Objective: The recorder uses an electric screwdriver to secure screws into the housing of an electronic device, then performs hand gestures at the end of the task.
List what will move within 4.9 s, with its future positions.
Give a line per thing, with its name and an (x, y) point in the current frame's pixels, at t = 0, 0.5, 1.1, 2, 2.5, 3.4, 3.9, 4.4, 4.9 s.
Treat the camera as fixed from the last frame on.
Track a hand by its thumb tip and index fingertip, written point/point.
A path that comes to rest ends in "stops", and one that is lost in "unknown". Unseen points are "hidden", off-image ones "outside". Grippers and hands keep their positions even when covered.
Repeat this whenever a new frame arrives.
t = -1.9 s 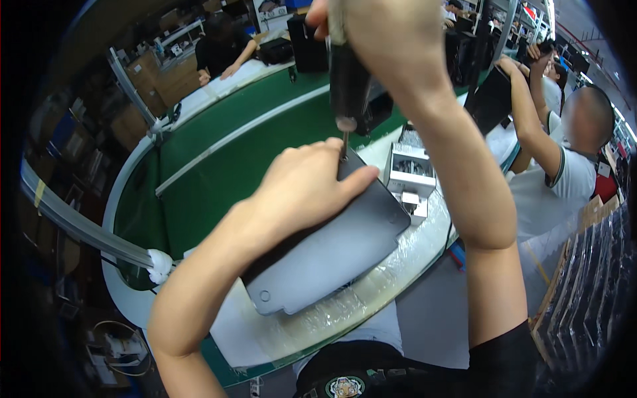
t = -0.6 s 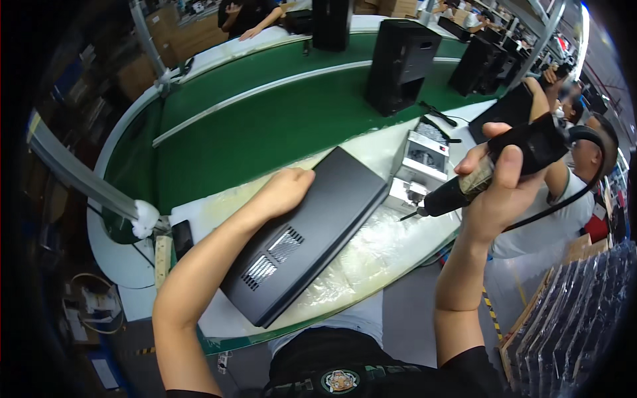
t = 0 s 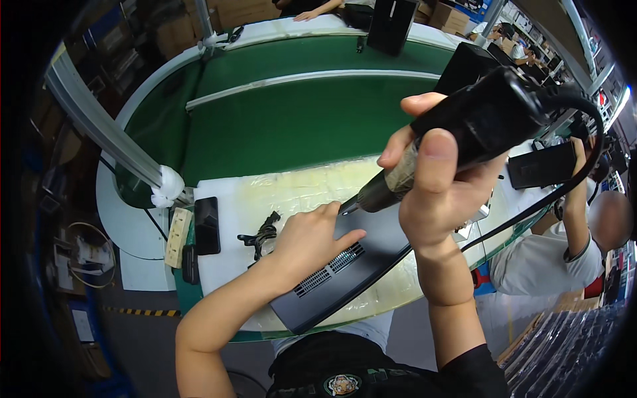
black device housing with power cord: (343, 257) (344, 263) (362, 245) (361, 235) (345, 265) (337, 280) (378, 231) (366, 234) (341, 275)
black corded electric screwdriver: (443, 141) (410, 124) (535, 192) (513, 236) (340, 201) (305, 172) (519, 200) (526, 225) (338, 245)
left hand: (361, 236)/(335, 212) (363, 238)/(336, 207) (279, 239)/(271, 220) (296, 262)/(290, 245) (305, 259)/(297, 244) (301, 261)/(293, 246) (290, 261)/(289, 241) (289, 267)/(287, 244) (303, 265)/(298, 245)
right hand: (443, 136)/(449, 101) (371, 132)/(405, 96) (555, 174)/(554, 151) (574, 240)/(571, 158) (291, 245)/(385, 72) (279, 216)/(316, 124) (514, 187)/(539, 189) (545, 209)/(545, 187) (330, 300)/(372, 106)

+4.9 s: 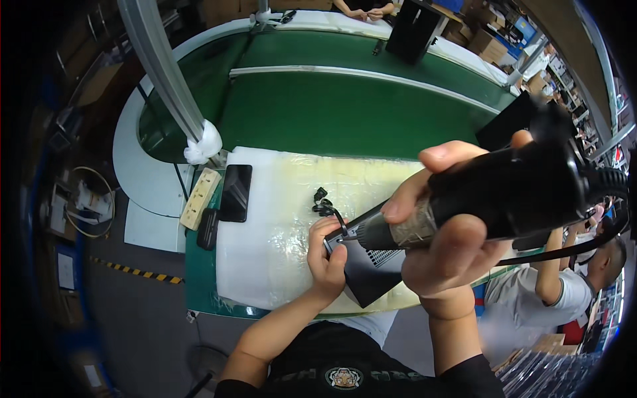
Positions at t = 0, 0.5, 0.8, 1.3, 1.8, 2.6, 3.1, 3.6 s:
black device housing with power cord: (376, 261) (370, 264) (389, 250) (380, 259) (372, 268) (404, 233) (402, 222) (382, 99)
black corded electric screwdriver: (473, 199) (424, 199) (474, 182) (439, 172) (423, 181) (524, 268) (500, 271) (418, 256)
left hand: (341, 246)/(338, 226) (347, 248)/(329, 220) (350, 251)/(336, 226) (350, 250)/(339, 230) (349, 250)/(338, 230) (331, 252)/(336, 242) (342, 248)/(339, 228) (344, 92)/(350, 90)
right hand: (495, 223)/(492, 114) (475, 195)/(481, 97) (524, 170)/(520, 94) (425, 178)/(459, 90) (351, 220)/(398, 135) (573, 261)/(579, 222) (526, 260)/(522, 235) (433, 243)/(421, 230)

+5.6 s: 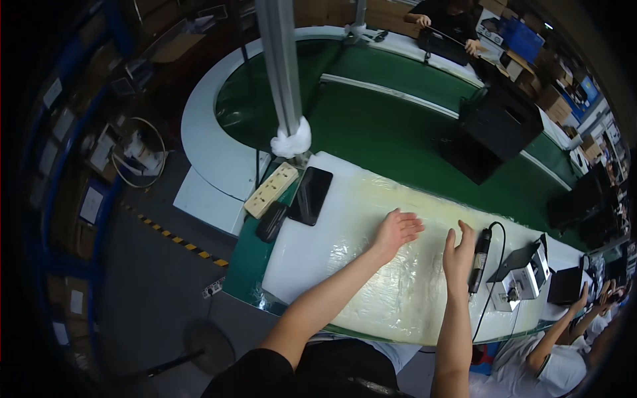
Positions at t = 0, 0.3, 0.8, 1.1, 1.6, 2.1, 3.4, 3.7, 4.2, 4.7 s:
left hand: (395, 209)/(413, 217) (370, 150)/(404, 145) (353, 151)/(389, 147) (360, 150)/(400, 149) (375, 155)/(410, 155) (375, 155)/(413, 155) (382, 149)/(425, 157) (379, 152)/(415, 152) (374, 149)/(414, 149) (391, 154)/(422, 158)
right hand: (453, 232)/(463, 222) (427, 221)/(433, 211) (377, 184)/(381, 165) (414, 152)/(418, 139) (422, 174)/(427, 165) (423, 178)/(433, 160) (457, 177)/(457, 170) (443, 172)/(449, 172) (416, 186)/(429, 166) (441, 173)/(441, 169)

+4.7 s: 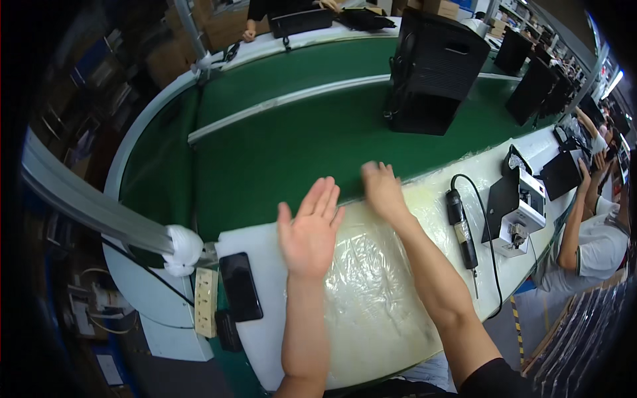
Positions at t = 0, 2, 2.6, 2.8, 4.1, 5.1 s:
left hand: (281, 204)/(322, 180) (284, 212)/(343, 183) (305, 211)/(359, 188) (304, 209)/(359, 189) (289, 212)/(349, 188) (277, 214)/(316, 184)
right hand: (357, 176)/(357, 166) (393, 207)/(377, 187) (340, 242)/(367, 185) (349, 238)/(371, 187) (342, 245)/(348, 206) (300, 317)/(288, 268)

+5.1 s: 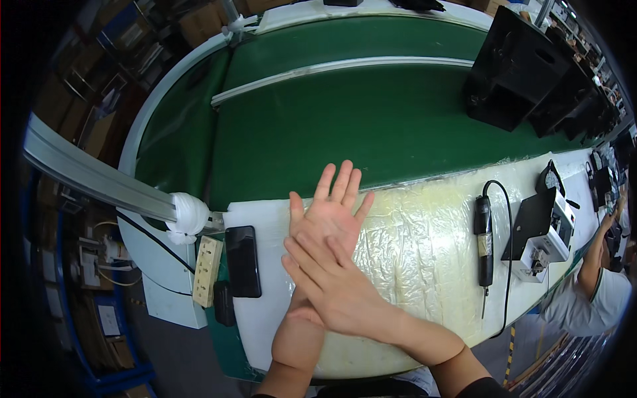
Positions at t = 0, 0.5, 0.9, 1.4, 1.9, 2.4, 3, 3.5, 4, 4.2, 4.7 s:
left hand: (289, 192)/(337, 165) (324, 196)/(375, 174) (275, 198)/(313, 158) (395, 237)/(398, 189) (339, 203)/(394, 191) (329, 200)/(381, 179) (284, 197)/(320, 163) (295, 200)/(338, 165) unknown
right hand: (295, 309)/(290, 256) (420, 183)/(440, 165) (469, 180)/(418, 149) (474, 183)/(427, 147) (353, 226)/(378, 173) (338, 234)/(361, 186) (297, 277)/(303, 237) (387, 217)/(425, 180) (392, 219)/(436, 176) (395, 212)/(432, 175) (396, 208)/(420, 183)

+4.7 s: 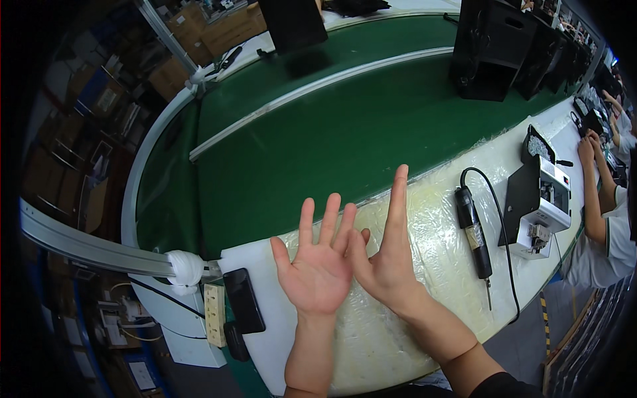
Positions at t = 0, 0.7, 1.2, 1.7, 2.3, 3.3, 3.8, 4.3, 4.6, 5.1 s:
right hand: (357, 230)/(372, 201) (350, 235)/(368, 203) (354, 227)/(367, 191) (309, 233)/(298, 211) (372, 193)/(331, 199) (452, 178)/(403, 150) (460, 180)/(413, 148) (453, 181)/(406, 156) (445, 180)/(409, 171) (433, 180)/(403, 180)

